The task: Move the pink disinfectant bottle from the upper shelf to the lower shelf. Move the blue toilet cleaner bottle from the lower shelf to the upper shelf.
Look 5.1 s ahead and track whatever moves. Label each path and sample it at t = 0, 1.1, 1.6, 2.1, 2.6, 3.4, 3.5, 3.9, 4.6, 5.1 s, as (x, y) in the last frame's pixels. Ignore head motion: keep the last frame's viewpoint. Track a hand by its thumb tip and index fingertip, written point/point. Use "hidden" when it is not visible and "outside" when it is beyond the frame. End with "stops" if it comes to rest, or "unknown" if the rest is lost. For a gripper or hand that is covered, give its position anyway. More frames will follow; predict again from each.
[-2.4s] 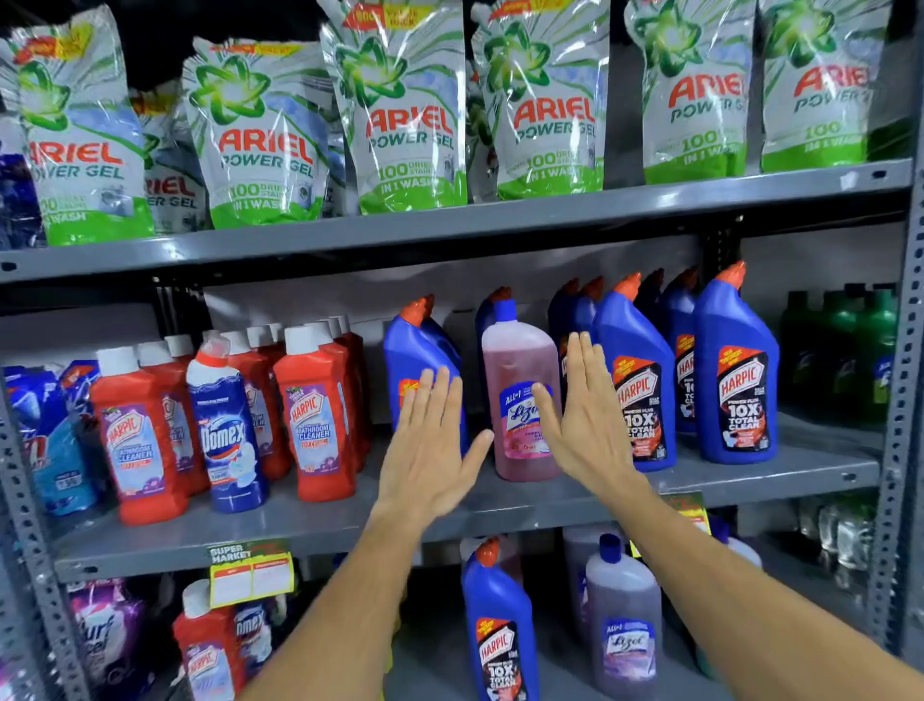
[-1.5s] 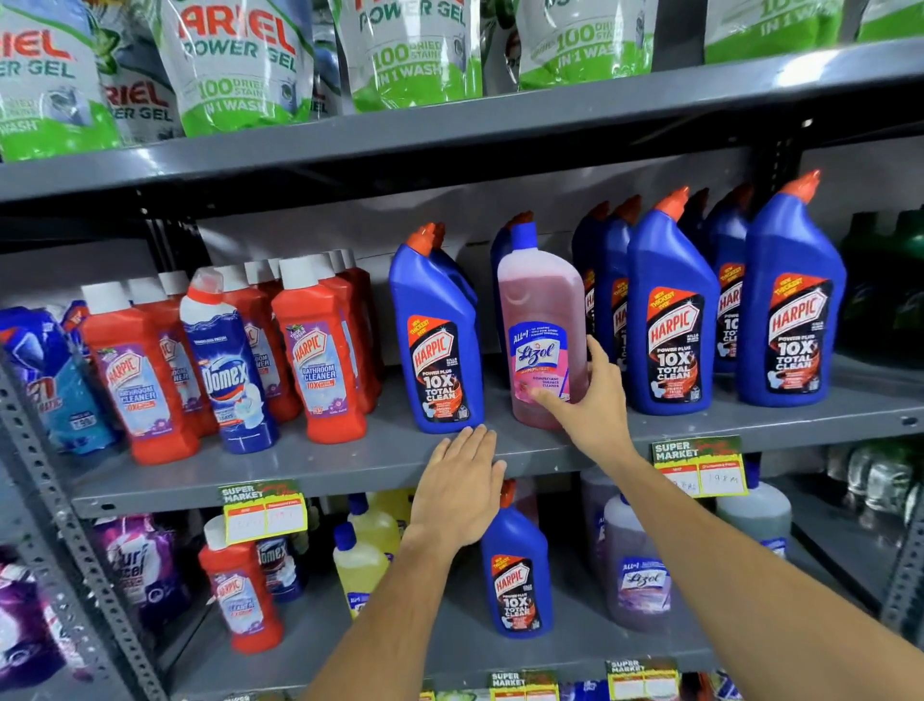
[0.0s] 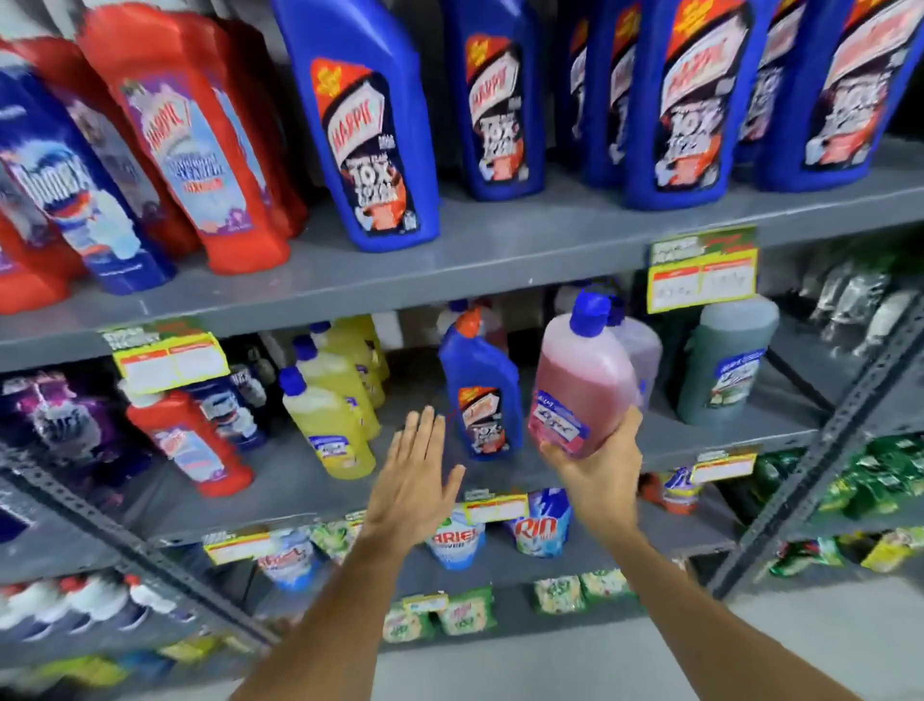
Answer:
pink Lizol disinfectant bottle: (583, 379) (548, 386) stops
blue Harpic toilet cleaner bottle: (481, 390) (481, 390) (483, 384) (478, 388) (494, 406) (565, 55) (569, 7) (517, 98) (526, 94) (527, 97)
left hand: (460, 463)/(435, 417) (446, 478)/(429, 445) (440, 483)/(418, 452) (437, 481)/(418, 449) (441, 485)/(417, 451) (485, 308)/(451, 227) (463, 282)/(418, 205) (439, 272)/(404, 233) (440, 278)/(407, 264) (440, 275)/(407, 260)
right hand: (540, 441)/(603, 402) (523, 471)/(563, 444) (472, 446)/(518, 406) (466, 453)/(505, 413) (475, 471)/(520, 423) (535, 222)/(640, 90) (531, 179)/(637, 45) (499, 194)/(574, 104) (522, 206)/(567, 126) (523, 202)/(568, 126)

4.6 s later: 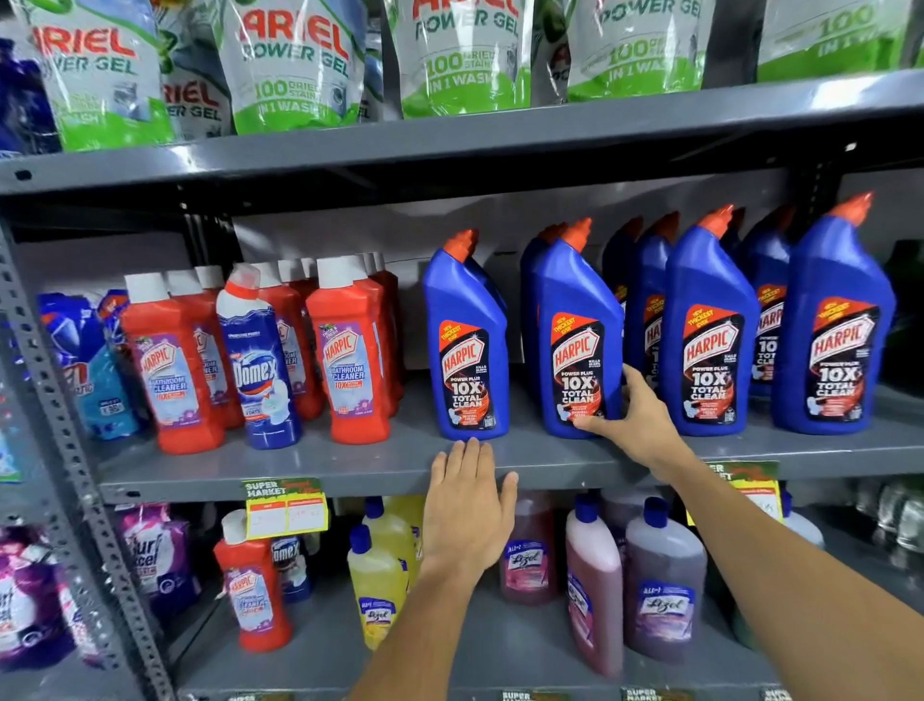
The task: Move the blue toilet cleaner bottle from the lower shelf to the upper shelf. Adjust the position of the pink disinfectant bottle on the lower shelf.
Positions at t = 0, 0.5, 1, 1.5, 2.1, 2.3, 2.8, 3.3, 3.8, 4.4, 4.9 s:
pink Lizol disinfectant bottle: (593, 585) (593, 585) (593, 585) (593, 585) (593, 585) (593, 585) (597, 564) (543, 573) stops
blue Harpic toilet cleaner bottle: (577, 337) (578, 336) (576, 337) (576, 336) (473, 410) stops
left hand: (509, 476)/(481, 457) (509, 473)/(481, 454) (510, 474)/(483, 454) (506, 476)/(482, 436) (456, 596)/(434, 540) (482, 654)/(461, 599) (490, 690)/(465, 641) (488, 682)/(464, 637) stops
right hand: (575, 426)/(609, 370) (576, 422)/(610, 369) (575, 422)/(611, 369) (569, 418)/(622, 368) (549, 548)/(568, 514) (561, 601)/(594, 558) (568, 635)/(617, 599) (539, 651)/(555, 601) (536, 642)/(561, 595) (540, 643)/(553, 598) (537, 644)/(555, 600)

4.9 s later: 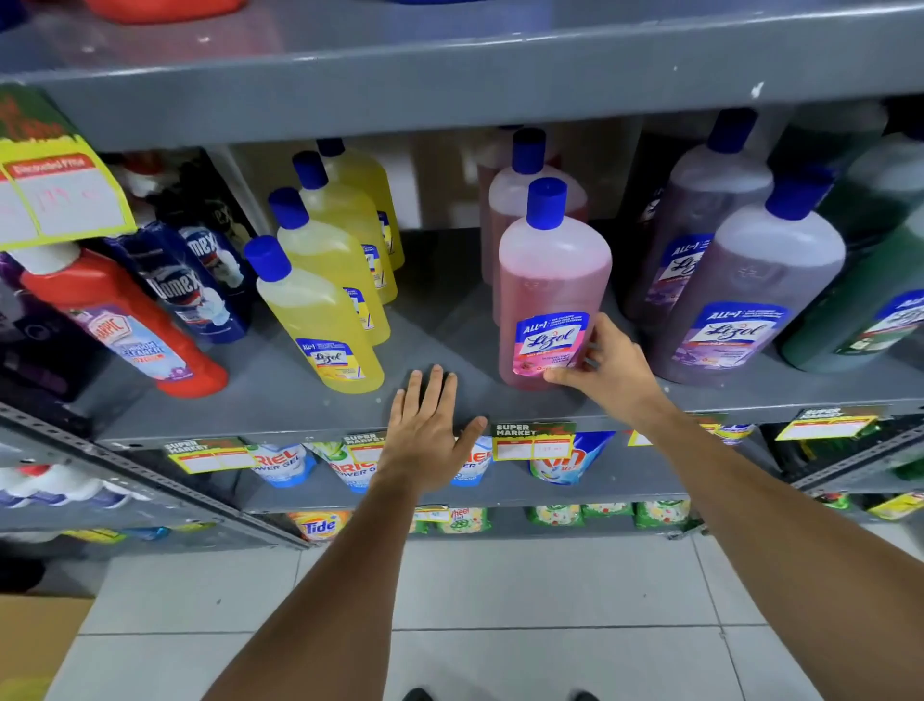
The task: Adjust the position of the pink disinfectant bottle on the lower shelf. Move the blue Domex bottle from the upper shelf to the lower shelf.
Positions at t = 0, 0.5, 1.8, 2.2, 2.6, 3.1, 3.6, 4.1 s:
pink Lizol disinfectant bottle: (550, 292) (545, 314) stops
blue Domex bottle: outside outside outside hidden outside (183, 325) (205, 272) (209, 290)
left hand: (479, 418)/(449, 372) (387, 392)/(325, 339) outside outside (71, 444)/(22, 401) (170, 428)/(136, 394) stops
right hand: (543, 377)/(569, 328) (443, 367)/(472, 311) outside outside (34, 490)/(31, 381) (234, 384)/(256, 324) (251, 333)/(281, 276) (164, 391)/(185, 326)

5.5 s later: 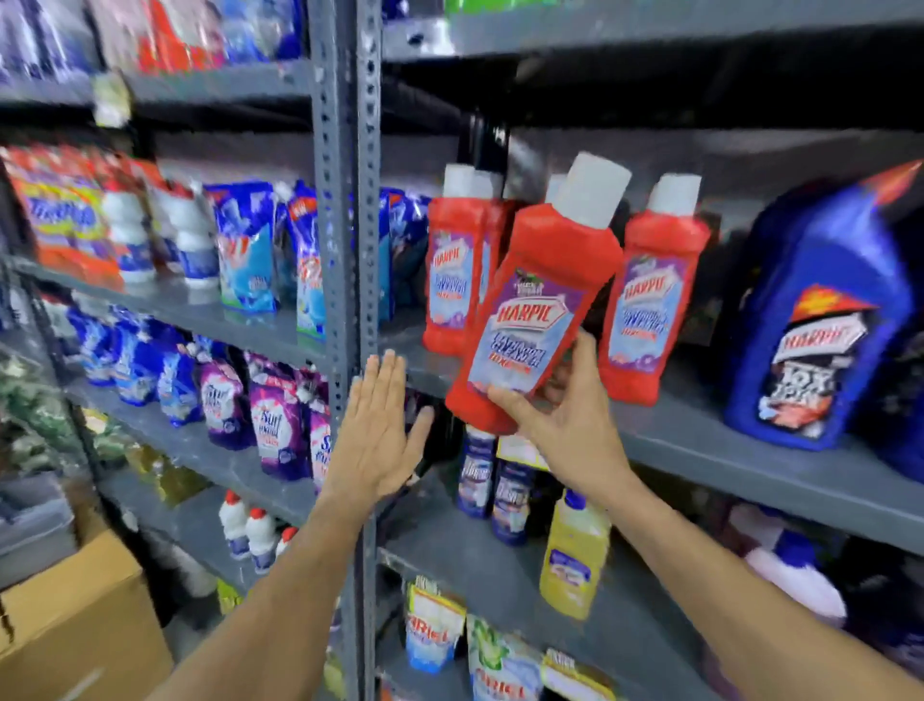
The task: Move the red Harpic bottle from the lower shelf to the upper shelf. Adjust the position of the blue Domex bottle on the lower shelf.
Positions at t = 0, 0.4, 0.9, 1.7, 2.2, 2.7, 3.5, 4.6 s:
blue Domex bottle: (511, 500) (511, 500) (511, 500) (511, 500) (511, 500) (511, 500) (511, 500) (460, 485)
red Harpic bathroom cleaner bottle: (531, 306) (544, 295) (550, 293) (545, 291) (547, 291) (556, 310) (556, 310) hidden
left hand: (423, 412)/(395, 361) (465, 387)/(443, 347) (465, 387)/(444, 357) (466, 386)/(445, 355) (466, 386)/(445, 355) (456, 421)/(426, 369) (425, 566)/(412, 526) (425, 567)/(407, 532)
right hand: (492, 394)/(536, 341) (518, 350)/(561, 298) (518, 373)/(564, 309) (511, 368)/(556, 309) (513, 367)/(558, 309) (519, 349)/(571, 299) (472, 542)/(536, 512) (441, 530)/(467, 513)

